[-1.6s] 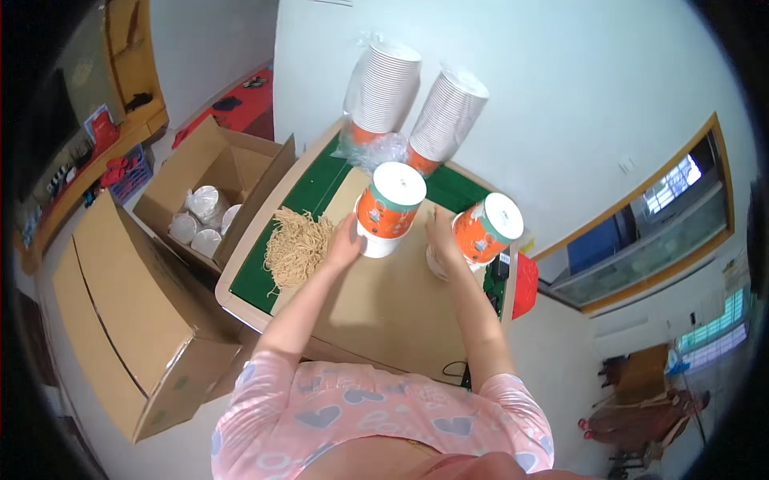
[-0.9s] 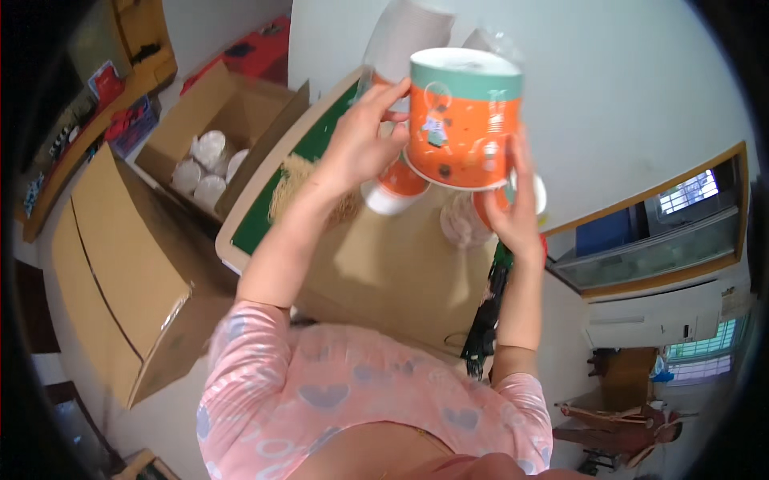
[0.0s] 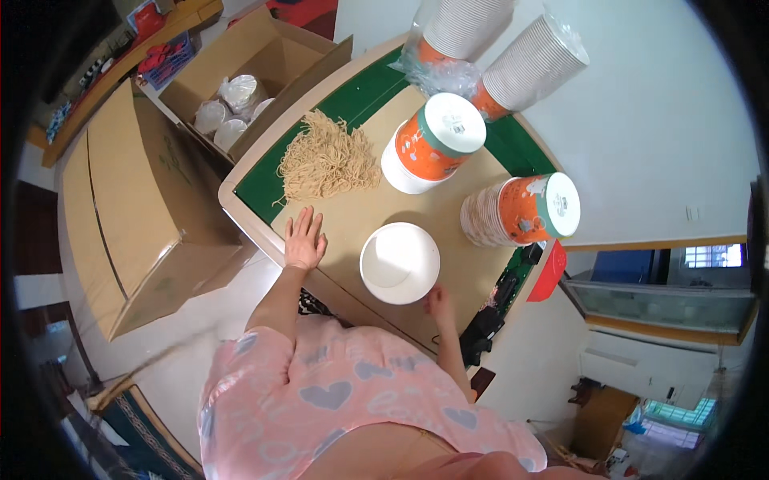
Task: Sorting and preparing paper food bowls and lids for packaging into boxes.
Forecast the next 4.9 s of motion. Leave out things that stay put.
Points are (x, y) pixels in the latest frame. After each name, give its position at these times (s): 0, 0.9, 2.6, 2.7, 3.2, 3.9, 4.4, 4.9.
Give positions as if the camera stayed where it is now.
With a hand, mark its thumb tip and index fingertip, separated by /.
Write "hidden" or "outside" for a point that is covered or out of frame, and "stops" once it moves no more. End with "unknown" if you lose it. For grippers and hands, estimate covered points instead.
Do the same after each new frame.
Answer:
tan handle string: hidden hidden (283, 169) (278, 152) (316, 155) (351, 211) (469, 248) (424, 260)
left hand: (321, 238)/(319, 215) (324, 241)/(323, 221) (275, 153)/(276, 156) (268, 141)/(269, 142) (316, 152)/(316, 152) (349, 214)/(349, 208) (306, 172)/(307, 167) (367, 228)/(373, 227)
right hand: (431, 290)/(428, 287) (427, 294)/(414, 305) (426, 292)/(412, 308) (427, 294)/(413, 307) (451, 260)/(443, 255) (358, 202)/(352, 204) (531, 232)/(525, 228) (497, 287)/(495, 283)

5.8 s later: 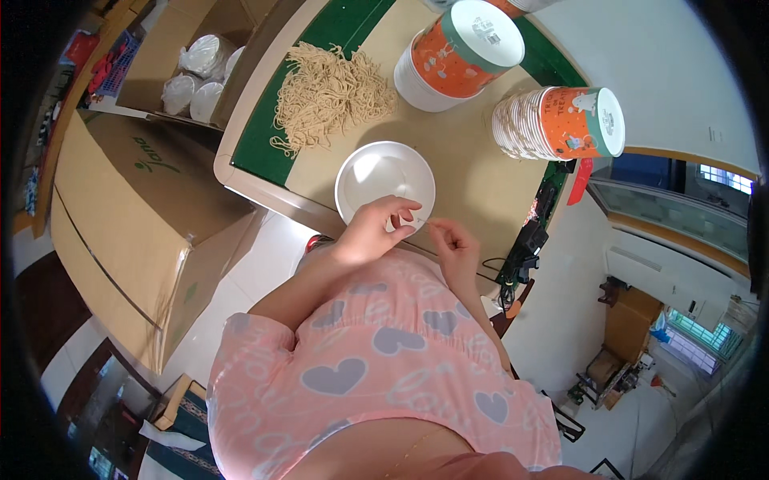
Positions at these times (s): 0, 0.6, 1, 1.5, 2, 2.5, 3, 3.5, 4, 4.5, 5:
tan handle string: (423, 222) (417, 230) (428, 250) (432, 249) (432, 249) (432, 249) (434, 248) (419, 226) (419, 226) stops
left hand: (411, 224)/(419, 212) (414, 228)/(411, 229) (398, 282)/(393, 278) (364, 313)/(368, 307) (362, 314)/(365, 307) (368, 276)/(361, 271) (442, 318)/(454, 311) (404, 218)/(407, 214) (407, 224)/(414, 214) (409, 214)/(410, 210) (415, 220)/(412, 216)
right hand: (433, 230)/(432, 225) (422, 238)/(425, 231) (448, 277)/(449, 274) (457, 330)/(457, 323) (461, 313)/(464, 307) (456, 306)/(461, 300) (462, 257)/(464, 257) (424, 227)/(422, 228) (426, 226)/(425, 225) (429, 229)/(430, 219) (419, 226)/(427, 199)

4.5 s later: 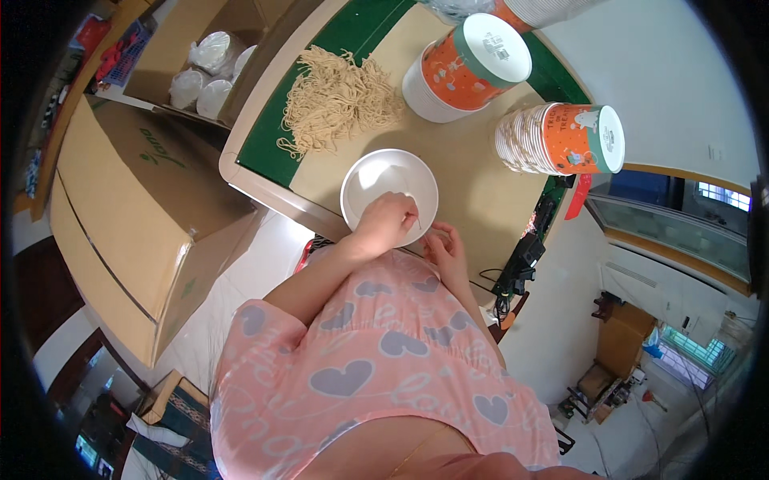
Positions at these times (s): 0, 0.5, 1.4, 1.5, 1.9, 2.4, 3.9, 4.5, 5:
left hand: (411, 221)/(412, 217) (417, 227)/(414, 223) (410, 214)/(420, 208) (410, 213)/(419, 210) (420, 220)/(411, 233) (427, 231)/(425, 228) (422, 238)/(422, 233) (420, 233)/(419, 229) (421, 229)/(418, 222)
right hand: (430, 237)/(431, 227) (421, 233)/(430, 207) (429, 230)/(431, 227) (428, 230)/(430, 227) (412, 235)/(414, 230) (432, 231)/(432, 229) (430, 237)/(444, 219) stops

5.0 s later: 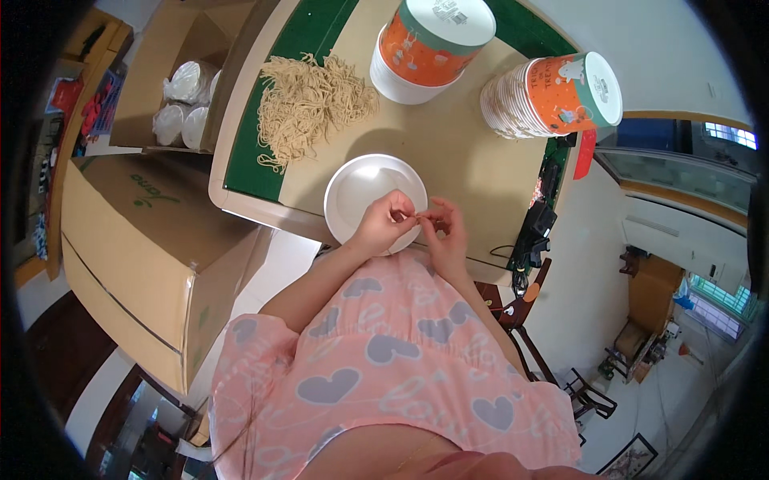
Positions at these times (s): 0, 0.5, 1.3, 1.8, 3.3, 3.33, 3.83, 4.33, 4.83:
left hand: (414, 219)/(411, 213) (415, 214)/(412, 206) (411, 213)/(410, 210) (411, 211)/(408, 209) (401, 219)/(400, 214) (401, 218)/(400, 214) (396, 217)/(394, 215) (392, 216)/(391, 214) (398, 224)/(397, 221)
right hand: (422, 221)/(432, 201) (427, 213)/(431, 194) (421, 211)/(433, 185) (420, 213)/(433, 187) (409, 224)/(413, 220) unknown

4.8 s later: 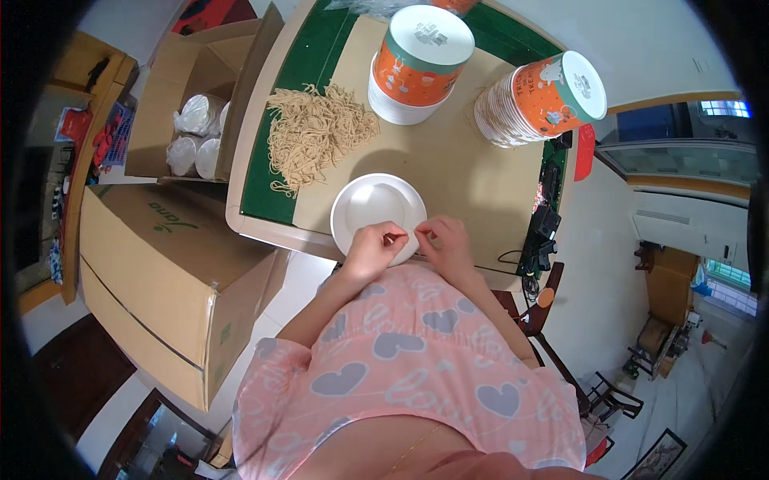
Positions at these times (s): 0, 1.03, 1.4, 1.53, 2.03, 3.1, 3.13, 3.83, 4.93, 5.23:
orange and green paper bucket: (379, 218) (429, 200) (423, 176) (418, 171) (418, 167) (385, 172) (383, 172) (397, 166) (383, 177) (415, 175)
tan handle string: (411, 232) (424, 197) (413, 185) (409, 171) (411, 161) (371, 172) (369, 172) (393, 200) (365, 175) (408, 186)
left hand: (405, 237)/(404, 235) (386, 235)/(390, 223) (408, 227)/(409, 216) (410, 229)/(412, 219) (399, 210)/(398, 205) (409, 203)/(406, 191) (408, 202)/(405, 190) (385, 164)/(378, 153) (405, 210)/(408, 204) (414, 202)/(424, 193)
right hand: (419, 238)/(422, 233) (497, 193)/(490, 191) (482, 419)/(473, 428) (513, 418)/(520, 425) (543, 426)/(562, 429) (426, 192)/(428, 183) (428, 191)/(429, 183) (411, 228)/(408, 216) (488, 180)/(484, 168) (442, 223)/(439, 207)

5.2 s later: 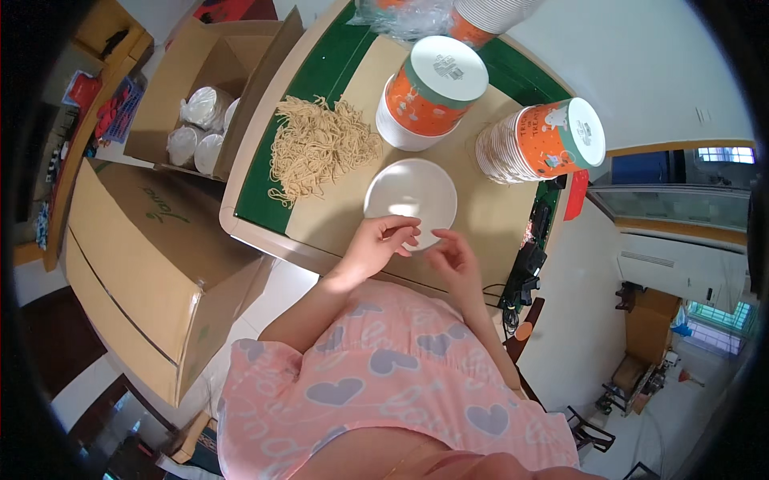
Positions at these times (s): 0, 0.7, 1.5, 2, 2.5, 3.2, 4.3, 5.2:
orange and green paper bucket: (411, 203) (410, 189) (410, 189) (410, 189) (410, 189) (410, 189) (391, 193) (387, 205)
tan handle string: (405, 214) (432, 248) (531, 236) (491, 221) (435, 221) (430, 217) (428, 225) (422, 246)
left hand: (410, 229)/(419, 222) (406, 257)/(415, 252) (409, 246)/(408, 245) (433, 239)/(441, 223) (396, 260)/(395, 258) (412, 250)/(412, 251) (415, 237)/(428, 217) (426, 259)/(433, 256)
right hand: (434, 252)/(433, 237) (488, 230)/(484, 218) (549, 259)/(554, 240) (481, 260)/(492, 230) (403, 267)/(408, 251) (417, 258)/(418, 257) (439, 231)/(439, 231) (428, 256)/(426, 257)

